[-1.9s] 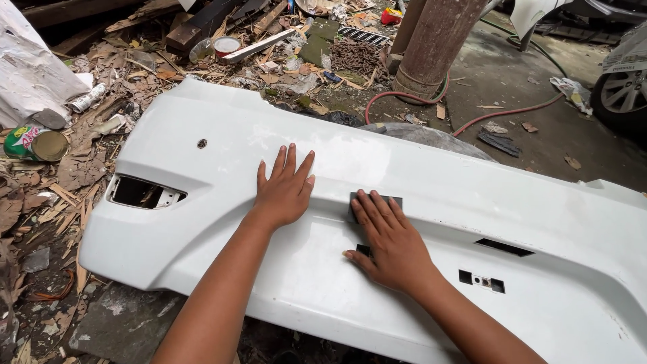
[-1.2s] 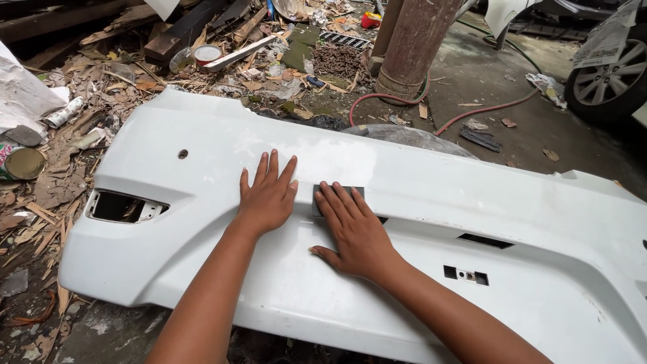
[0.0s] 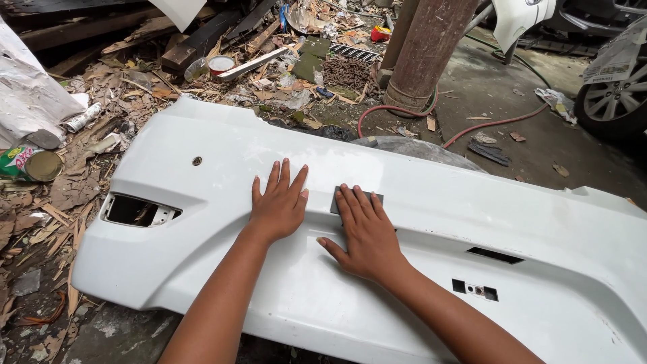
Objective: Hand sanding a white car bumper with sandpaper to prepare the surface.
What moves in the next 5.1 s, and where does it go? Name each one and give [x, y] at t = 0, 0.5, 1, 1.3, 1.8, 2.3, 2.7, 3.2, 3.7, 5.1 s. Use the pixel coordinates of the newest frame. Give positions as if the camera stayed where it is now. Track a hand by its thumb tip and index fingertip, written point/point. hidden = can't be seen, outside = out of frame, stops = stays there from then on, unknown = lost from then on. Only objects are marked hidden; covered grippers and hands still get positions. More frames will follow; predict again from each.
dark gray sandpaper piece: [358, 203] [358, 209] [383, 174] [375, 187] [360, 212] [369, 215] [365, 218] [408, 178] [415, 171] [374, 223]
left hand: [304, 190]/[305, 169] [303, 191]/[305, 170] [304, 192]/[305, 171] [304, 192]/[304, 170] [305, 192]/[305, 170] [329, 203]/[306, 172] [329, 201]/[306, 171] stops
right hand: [318, 241]/[336, 195] [319, 247]/[337, 201] [358, 184]/[366, 164] [375, 145]/[391, 151] [333, 244]/[339, 209] [339, 246]/[349, 208] [329, 262]/[343, 212] [383, 192]/[396, 169] [385, 179]/[405, 161] [341, 263]/[353, 215]

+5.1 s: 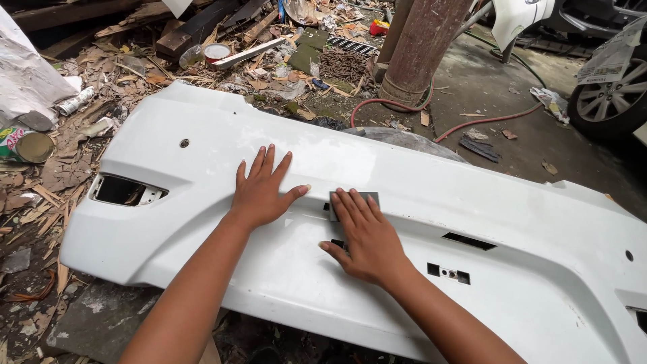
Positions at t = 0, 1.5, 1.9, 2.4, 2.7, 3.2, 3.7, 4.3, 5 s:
dark gray sandpaper piece: [354, 206] [412, 213] [408, 212] [358, 201] [383, 208] [397, 149] [381, 161] [359, 178] [402, 155]
left hand: [307, 184]/[290, 156] [325, 246]/[343, 202] [321, 247]/[343, 203] [312, 236]/[332, 197] [312, 240]/[337, 200] [340, 235]/[346, 199] [345, 234]/[347, 197] [342, 233]/[336, 195] [334, 234]/[338, 194]
right hand: [320, 243]/[334, 199] [378, 228]/[396, 200] [370, 224]/[388, 196] [321, 232]/[335, 195] [352, 232]/[361, 198] [370, 145]/[383, 139] [346, 151]/[351, 137] [337, 196]/[338, 171] [366, 168]/[382, 146]

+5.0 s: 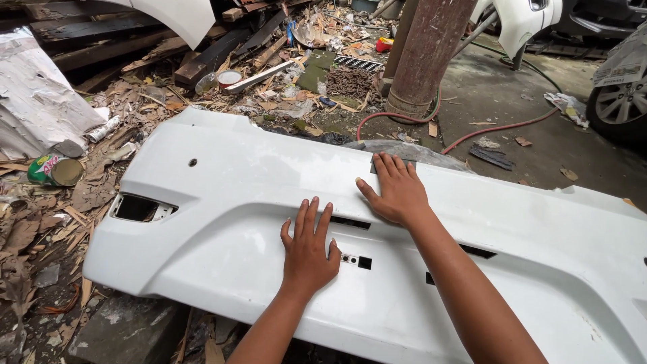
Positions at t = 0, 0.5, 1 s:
dark gray sandpaper piece: [393, 166] [360, 195] [358, 193]
right hand: [358, 179]/[375, 158] [348, 210]/[343, 202] [358, 186]/[359, 180]

